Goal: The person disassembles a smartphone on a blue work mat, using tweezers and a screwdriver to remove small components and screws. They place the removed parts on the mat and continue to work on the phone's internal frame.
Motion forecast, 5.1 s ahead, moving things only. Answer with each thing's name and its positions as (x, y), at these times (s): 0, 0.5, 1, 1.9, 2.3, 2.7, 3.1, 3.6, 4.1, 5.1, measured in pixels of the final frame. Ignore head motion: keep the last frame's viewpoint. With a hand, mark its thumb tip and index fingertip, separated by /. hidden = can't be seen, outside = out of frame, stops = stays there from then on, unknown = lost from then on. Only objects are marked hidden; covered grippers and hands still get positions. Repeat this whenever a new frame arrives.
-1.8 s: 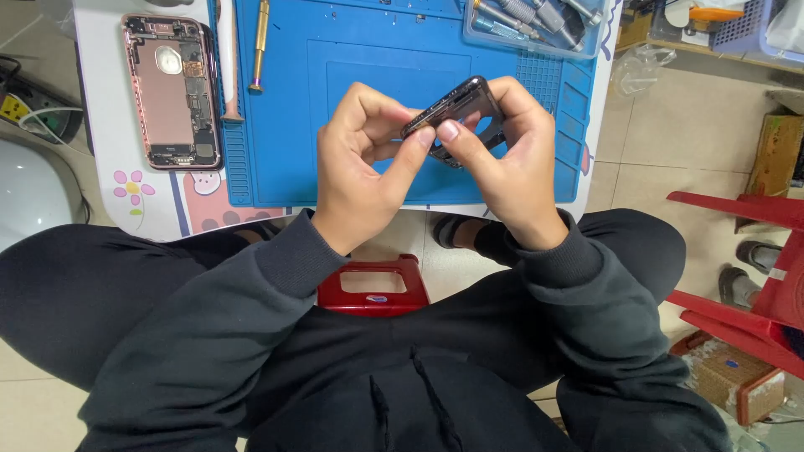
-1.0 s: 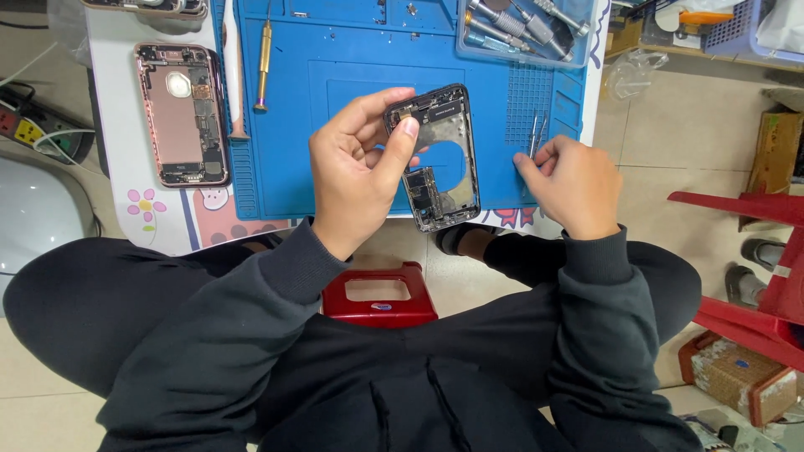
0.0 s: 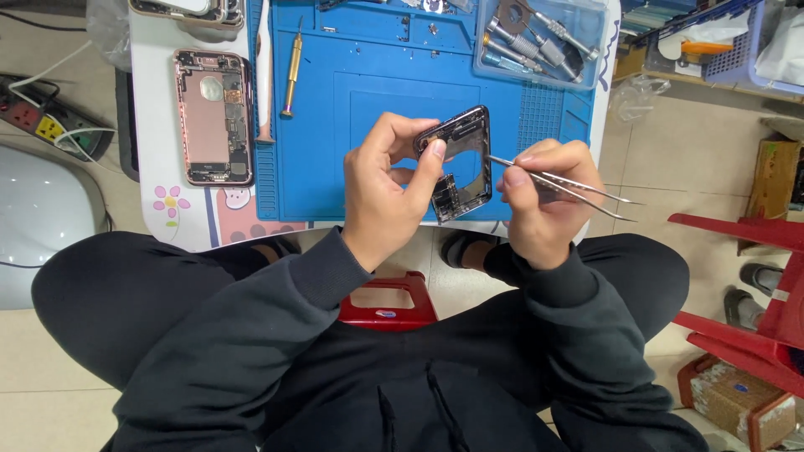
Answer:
curved metal tweezers: (562, 185) (511, 212) (512, 217) (515, 215) (521, 211) (513, 202) (516, 198) (514, 198) (518, 204) (518, 202)
left hand: (438, 147)/(435, 126) (443, 159)/(432, 143) (445, 165)/(433, 153) (446, 170)/(433, 160) (442, 170)/(432, 161) (437, 165)/(427, 155) (436, 162)/(426, 152) (435, 163)/(425, 155) (441, 166)/(429, 157) (441, 165)/(429, 154)
right hand: (511, 165)/(521, 167) (469, 178)/(477, 176) (470, 188)/(476, 182) (471, 181)/(475, 179) (476, 176)/(479, 176) (465, 167)/(468, 169) (469, 165)/(472, 168) (464, 166)/(467, 169) (473, 172)/(476, 173) (469, 171)/(473, 172)

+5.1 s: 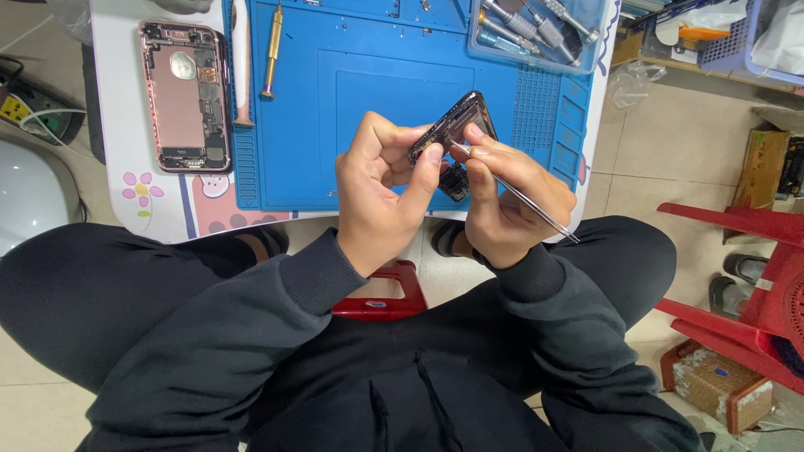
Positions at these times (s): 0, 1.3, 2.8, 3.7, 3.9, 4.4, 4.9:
black smartphone frame: (454, 138) (457, 138) (442, 163) (450, 173) (449, 172) (467, 129) (418, 112)
curved metal tweezers: (516, 193) (520, 191) (599, 116) (505, 157) (506, 157) (518, 147) (548, 140)
left hand: (435, 153)/(422, 140) (436, 153)/(423, 142) (417, 123)/(407, 96) (438, 144)/(437, 109) (437, 141)/(441, 116) (479, 201)/(449, 91) (392, 145)/(431, 95)
right hand: (465, 159)/(468, 160) (470, 156)/(472, 158) (575, 99)/(561, 87) (471, 150)/(471, 167) (472, 149)/(474, 169) (496, 129)/(492, 152) (562, 126)/(549, 105)

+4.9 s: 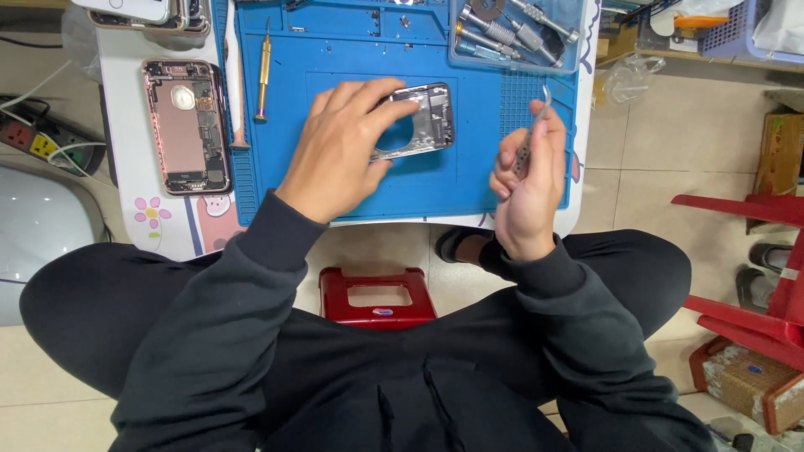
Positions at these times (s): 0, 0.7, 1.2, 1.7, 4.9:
black smartphone frame: (400, 123) (385, 122) (389, 109) stops
curved metal tweezers: (530, 141) (508, 132) (507, 138) (516, 130) (660, 196)
left hand: (380, 155)/(412, 106) (373, 155)/(390, 126) (368, 157)/(390, 129) (375, 144)/(388, 111) unknown
right hand: (542, 126)/(528, 107) (515, 125)/(514, 108) (512, 124)/(514, 119) (524, 117)/(528, 103) (672, 192)/(676, 183)

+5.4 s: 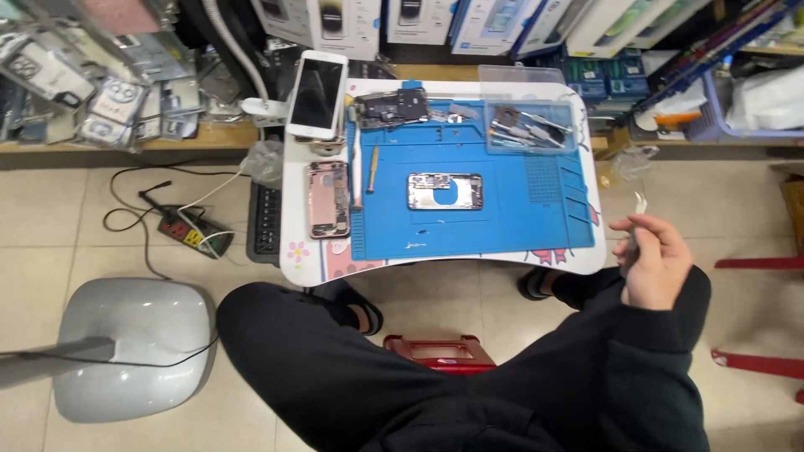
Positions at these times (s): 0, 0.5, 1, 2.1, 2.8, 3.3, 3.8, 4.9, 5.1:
curved metal tweezers: (632, 235) (631, 142) (559, 181) (547, 223) (547, 217) (520, 199) (517, 192) (565, 186) (552, 190)
right hand: (638, 228)/(631, 219) (606, 145)/(599, 142) (540, 177)/(539, 182) (529, 221)/(527, 220) (528, 214)/(525, 214) (497, 199)/(494, 201) (496, 194)/(492, 197) (529, 179)/(526, 179) (524, 183)/(523, 182)

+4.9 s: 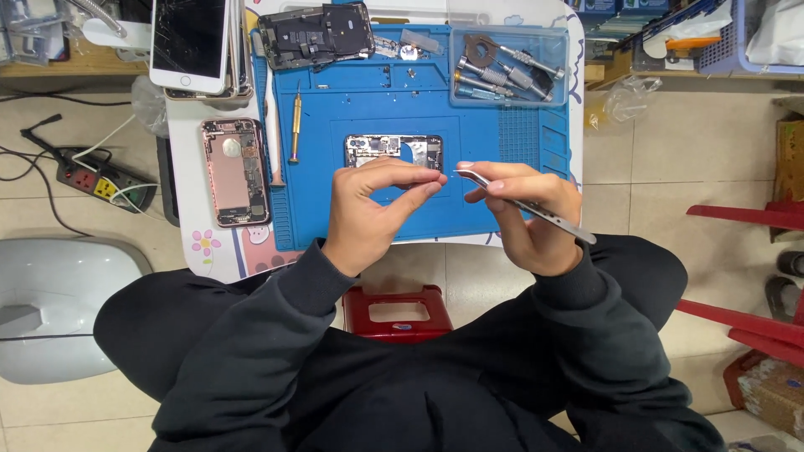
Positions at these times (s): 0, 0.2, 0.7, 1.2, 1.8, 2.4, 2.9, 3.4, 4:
curved metal tweezers: (528, 207) (509, 215) (497, 222) (495, 225) (490, 224) (494, 221) (501, 210) (497, 221) (493, 219)
right hand: (482, 191)/(478, 191) (473, 199)/(471, 199) (459, 199)/(459, 209) (459, 201)/(455, 214) (458, 199)/(452, 212) (465, 196)/(452, 214) (460, 193)/(457, 207) (456, 198)/(454, 215) (456, 195)/(451, 212)

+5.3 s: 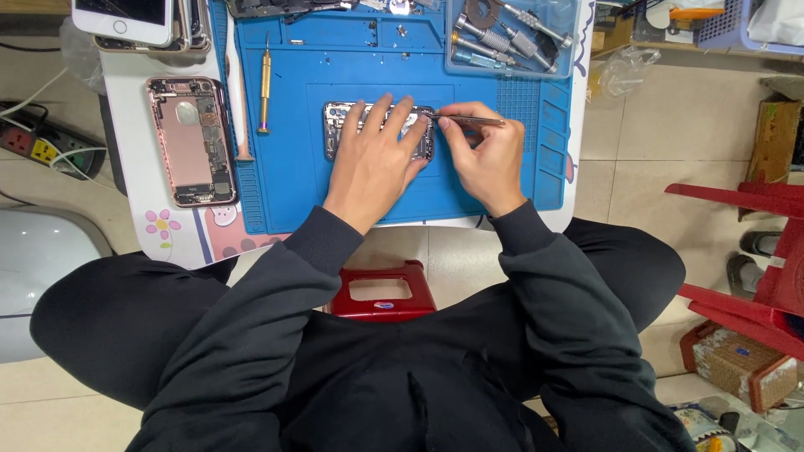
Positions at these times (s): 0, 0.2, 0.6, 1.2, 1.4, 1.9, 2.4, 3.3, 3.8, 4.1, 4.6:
curved metal tweezers: (467, 119) (467, 119) (465, 119) (468, 118) (471, 117) (493, 184) (482, 192) stops
gray precision screwdriver: (523, 43) (523, 43) (523, 43) (523, 43) (523, 43) (523, 43) (523, 43) (572, 36) (478, 96) (464, 89) (453, 95)
right hand: (444, 120)/(441, 114) (445, 120)/(441, 114) (444, 119)/(440, 113) (445, 120)/(441, 113) (447, 117)/(444, 111) (503, 183)/(492, 172) (538, 106)/(534, 98) (538, 45)/(545, 28) (461, 104)/(462, 92) (442, 98)/(442, 87) (437, 103)/(435, 92)

